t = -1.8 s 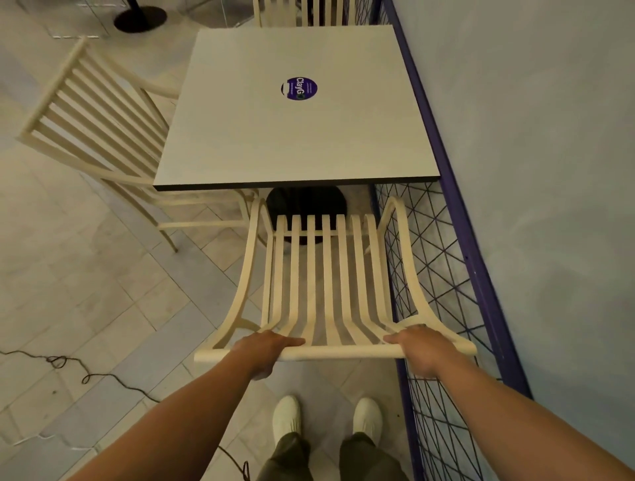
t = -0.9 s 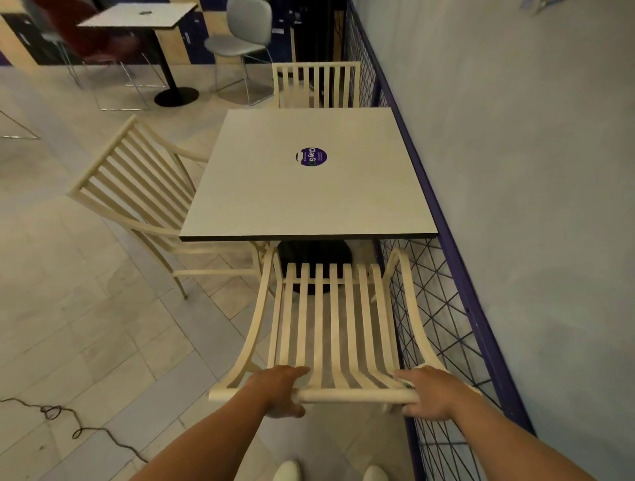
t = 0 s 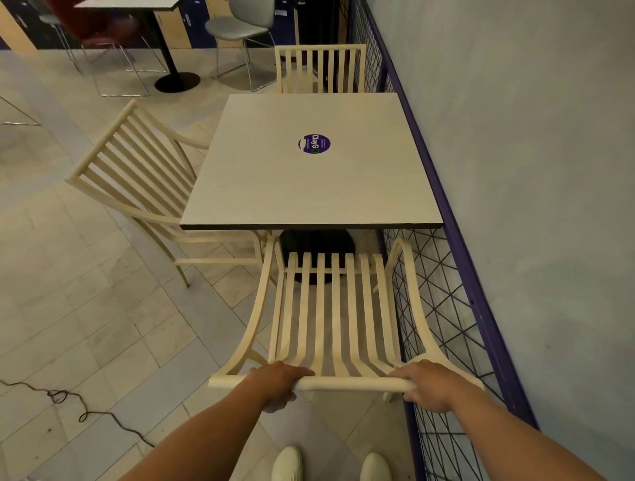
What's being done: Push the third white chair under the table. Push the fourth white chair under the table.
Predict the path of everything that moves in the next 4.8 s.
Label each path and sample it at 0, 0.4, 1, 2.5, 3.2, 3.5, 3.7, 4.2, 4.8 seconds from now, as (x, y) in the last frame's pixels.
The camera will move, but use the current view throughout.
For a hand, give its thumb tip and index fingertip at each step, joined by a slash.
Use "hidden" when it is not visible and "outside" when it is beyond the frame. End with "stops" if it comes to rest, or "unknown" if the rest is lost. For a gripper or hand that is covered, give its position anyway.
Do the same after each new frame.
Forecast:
white slatted armchair: (335, 327) (336, 320) (336, 316) (327, 306) stops
left hand: (292, 396)/(312, 372) (296, 381)/(315, 361) (310, 377)/(315, 349) outside/(244, 462) (59, 438)/(72, 418) (26, 379)/(41, 366) (22, 328)/(36, 321) outside/(13, 239) outside/(3, 164)
right hand: (405, 397)/(384, 376) (406, 381)/(387, 361) (398, 378)/(388, 359) (288, 476)/(299, 438) (83, 405)/(116, 378) (53, 349)/(86, 331) (54, 309)/(83, 297) (19, 231)/(50, 228) outside/(31, 162)

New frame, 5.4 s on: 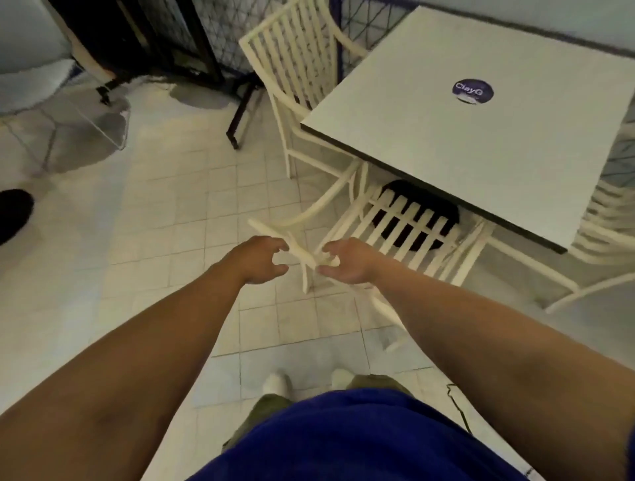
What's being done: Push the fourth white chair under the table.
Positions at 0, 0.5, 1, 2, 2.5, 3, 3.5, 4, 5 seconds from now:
white slatted armchair: (387, 243) (374, 258) (372, 267) (378, 257) (382, 249) (376, 239) stops
left hand: (288, 267)/(287, 248) (295, 269)/(311, 257) (292, 250)/(324, 256) (301, 230)/(334, 235) (320, 257)/(339, 235) (302, 258)/(322, 234) (249, 286)/(265, 253) (165, 284)/(171, 256) (123, 143)/(135, 130)
right hand: (316, 268)/(325, 248) (352, 309)/(370, 295) (393, 329)/(383, 295) (401, 306)/(390, 277) (352, 274)/(372, 259) (321, 262)/(344, 250) (270, 284)/(296, 265) (187, 275)/(210, 252) (143, 139)/(169, 133)

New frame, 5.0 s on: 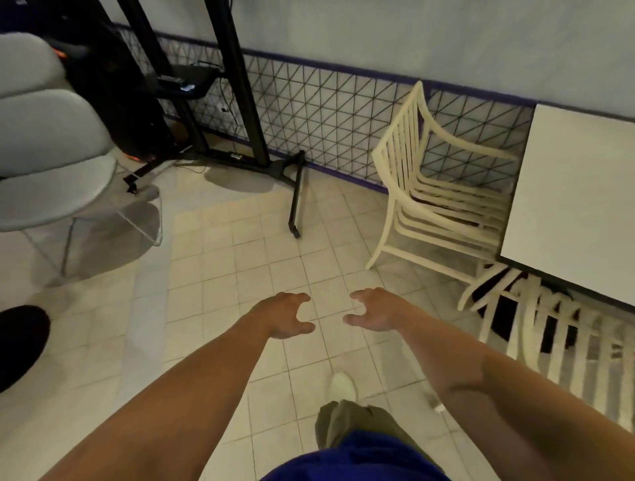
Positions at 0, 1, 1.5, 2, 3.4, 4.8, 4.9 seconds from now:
white slatted armchair: (437, 193) (437, 193) (437, 193) (429, 175) (437, 178) (442, 178) (442, 179)
left hand: (314, 327)/(308, 295) (323, 130)/(334, 122) (379, 102)/(395, 98) (397, 111)/(416, 121) (418, 103)/(423, 120) (416, 105)/(429, 117) (419, 104)/(429, 117)
right hand: (342, 318)/(353, 293) (343, 138)/(365, 136) (379, 115)/(398, 118) (390, 123)/(408, 136) (401, 128)/(407, 130) (406, 119)/(412, 125) (404, 123)/(414, 126)

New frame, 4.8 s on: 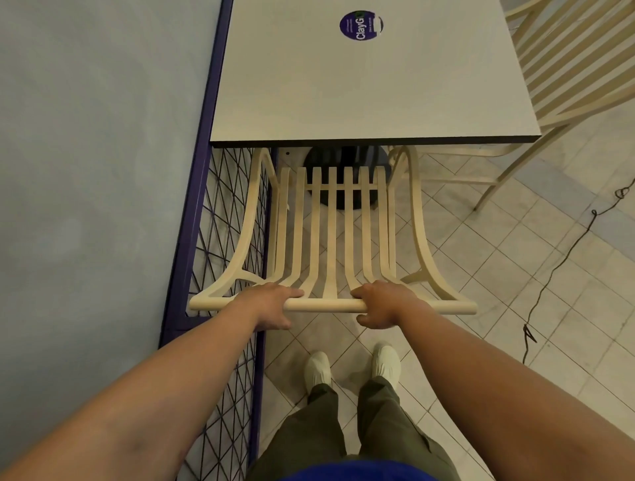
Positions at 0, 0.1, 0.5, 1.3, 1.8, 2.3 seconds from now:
left hand: (291, 321)/(304, 288) (278, 317)/(303, 288) (264, 311)/(306, 287) (283, 314)/(308, 288) (337, 295)/(330, 284) (385, 268)/(363, 264)
right hand: (359, 319)/(352, 305) (372, 319)/(353, 301) (385, 312)/(354, 290) (387, 316)/(357, 294) (365, 292)/(372, 273) (403, 253)/(394, 239)

